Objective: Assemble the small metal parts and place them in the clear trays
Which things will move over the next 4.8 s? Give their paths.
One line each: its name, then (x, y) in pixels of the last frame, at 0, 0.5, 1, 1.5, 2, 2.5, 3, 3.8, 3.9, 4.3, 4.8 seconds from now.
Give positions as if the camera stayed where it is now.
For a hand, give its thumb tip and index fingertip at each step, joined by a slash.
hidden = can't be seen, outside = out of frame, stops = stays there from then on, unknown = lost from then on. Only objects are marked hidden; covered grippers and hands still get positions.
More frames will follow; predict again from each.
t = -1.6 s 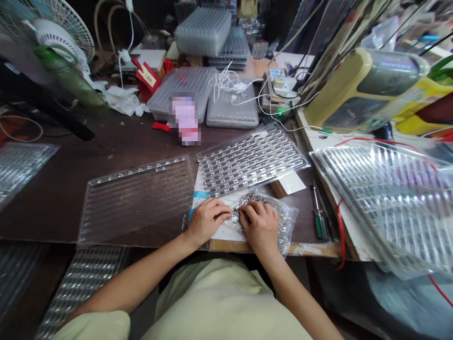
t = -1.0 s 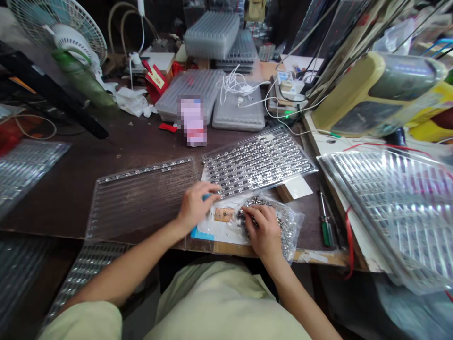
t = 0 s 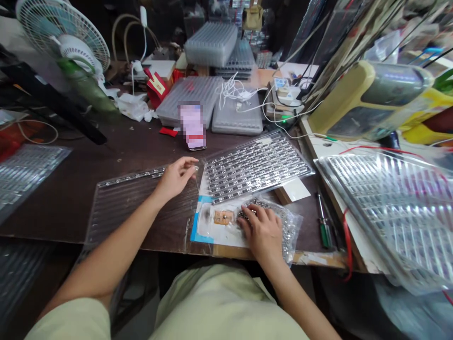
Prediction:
small metal clasp: (195, 167) (217, 215) (221, 217) (213, 209) (215, 206) (205, 193) (196, 181) hidden hidden hidden hidden
small metal clasp: hidden hidden hidden hidden hidden hidden hidden (205, 162) (202, 170) (217, 214) (219, 217)
left hand: (197, 168)/(199, 165) (222, 216)/(223, 213) (225, 218)/(228, 214) (217, 210)/(219, 208) (220, 207)/(222, 205) (233, 219)/(235, 216) (205, 182)/(206, 180) (205, 162)/(204, 162) (204, 172)/(205, 168) (221, 215)/(222, 211) (224, 218)/(226, 214)
right hand: (238, 217)/(239, 207) (247, 214)/(244, 212) (248, 217)/(242, 214) (223, 216)/(221, 212) (247, 217)/(245, 213) (252, 216)/(247, 211) (240, 217)/(236, 215) (238, 217)/(241, 206) (241, 218)/(244, 208) (249, 214)/(245, 211) (248, 215)/(243, 211)

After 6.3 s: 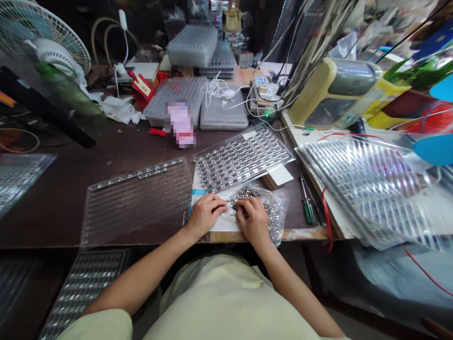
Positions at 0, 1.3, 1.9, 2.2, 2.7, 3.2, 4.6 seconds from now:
small metal clasp: hidden (195, 158) (212, 204) (214, 206) (208, 200) (208, 201) (178, 167)
left hand: (226, 207)/(229, 204) (196, 157)/(196, 158) (216, 205)/(217, 202) (219, 207)/(220, 203) (213, 200)/(214, 198) (213, 200)/(215, 199) (189, 168)/(189, 167)
right hand: (240, 205)/(235, 204) (233, 207)/(235, 198) (243, 204)/(239, 204) (240, 205)/(235, 204) (218, 205)/(217, 204) (218, 206)/(215, 201) (220, 206)/(222, 207)

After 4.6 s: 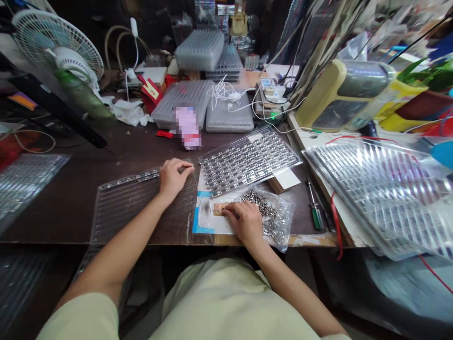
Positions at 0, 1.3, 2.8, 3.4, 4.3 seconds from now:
small metal clasp: hidden (215, 208) (215, 199) (226, 211) (184, 166)
left hand: (195, 170)/(194, 169) (220, 208)/(221, 205) (221, 200)/(223, 199) (231, 211)/(233, 208) (189, 164)/(190, 164)
right hand: (225, 209)/(227, 211) (244, 207)/(242, 206) (237, 209)/(236, 209) (242, 209)/(239, 209) (224, 209)/(222, 206)

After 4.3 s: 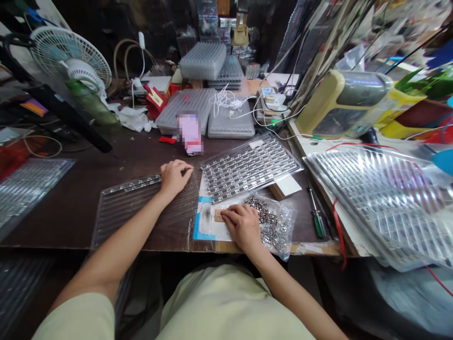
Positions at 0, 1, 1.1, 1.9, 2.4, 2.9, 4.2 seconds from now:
left hand: (191, 170)/(191, 169) (223, 215)/(225, 212) (224, 215)/(225, 213) (217, 208)/(220, 207) (232, 215)/(234, 212) (231, 215)/(234, 213) (209, 198)/(213, 193)
right hand: (224, 215)/(222, 212) (245, 215)/(242, 214) (246, 216)/(241, 215) (227, 214)/(225, 210) (244, 214)/(241, 212) stops

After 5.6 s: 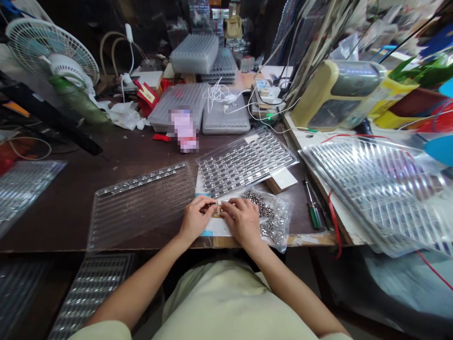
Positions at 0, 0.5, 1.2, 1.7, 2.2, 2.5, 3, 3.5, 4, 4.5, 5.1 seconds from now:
small metal clasp: (211, 205) (224, 210) (180, 168) hidden hidden hidden hidden hidden hidden hidden hidden
small metal clasp: hidden hidden hidden (199, 164) (205, 196) (215, 209) (217, 210) (211, 204) (224, 208) (225, 211) (171, 171)
left hand: (215, 205)/(218, 203) (229, 211)/(233, 208) (189, 169)/(190, 168) (197, 163)/(198, 164) (204, 195)/(209, 192) (219, 210)/(221, 208) (221, 211)/(223, 210) (215, 204)/(217, 203) (229, 209)/(231, 206) (230, 213)/(233, 211) (178, 168)/(177, 168)
right hand: (225, 210)/(224, 204) (241, 209)/(239, 207) (235, 209)/(230, 207) (219, 211)/(217, 208) (240, 210)/(240, 209) (244, 208)/(242, 209) (243, 209)/(238, 206) (219, 210)/(218, 208) (240, 210)/(239, 208) (245, 210)/(240, 206) (220, 211)/(221, 211)

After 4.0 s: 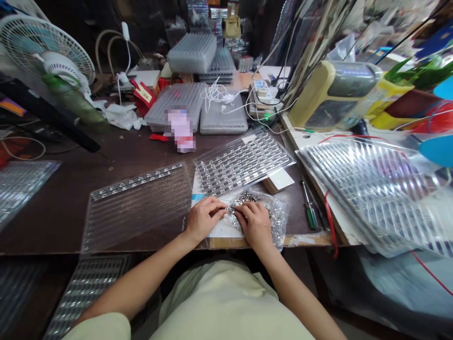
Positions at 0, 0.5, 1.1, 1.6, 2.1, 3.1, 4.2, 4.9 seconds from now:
small metal clasp: (220, 209) (221, 211) (167, 171) hidden hidden hidden hidden hidden
small metal clasp: hidden hidden hidden (197, 163) (206, 206) (209, 205) (220, 211) (178, 168)
left hand: (225, 209)/(227, 206) (227, 213)/(229, 211) (174, 168)/(174, 168) (198, 160)/(197, 162) (210, 209)/(213, 205) (213, 205)/(214, 204) (226, 211)/(228, 209) (186, 167)/(186, 166)
right hand: (236, 210)/(235, 208) (241, 210)/(236, 206) (217, 211)/(217, 211) (231, 211)/(232, 200) (239, 207)/(236, 206) (220, 210)/(222, 210) (244, 206)/(238, 199) (217, 212)/(219, 213)

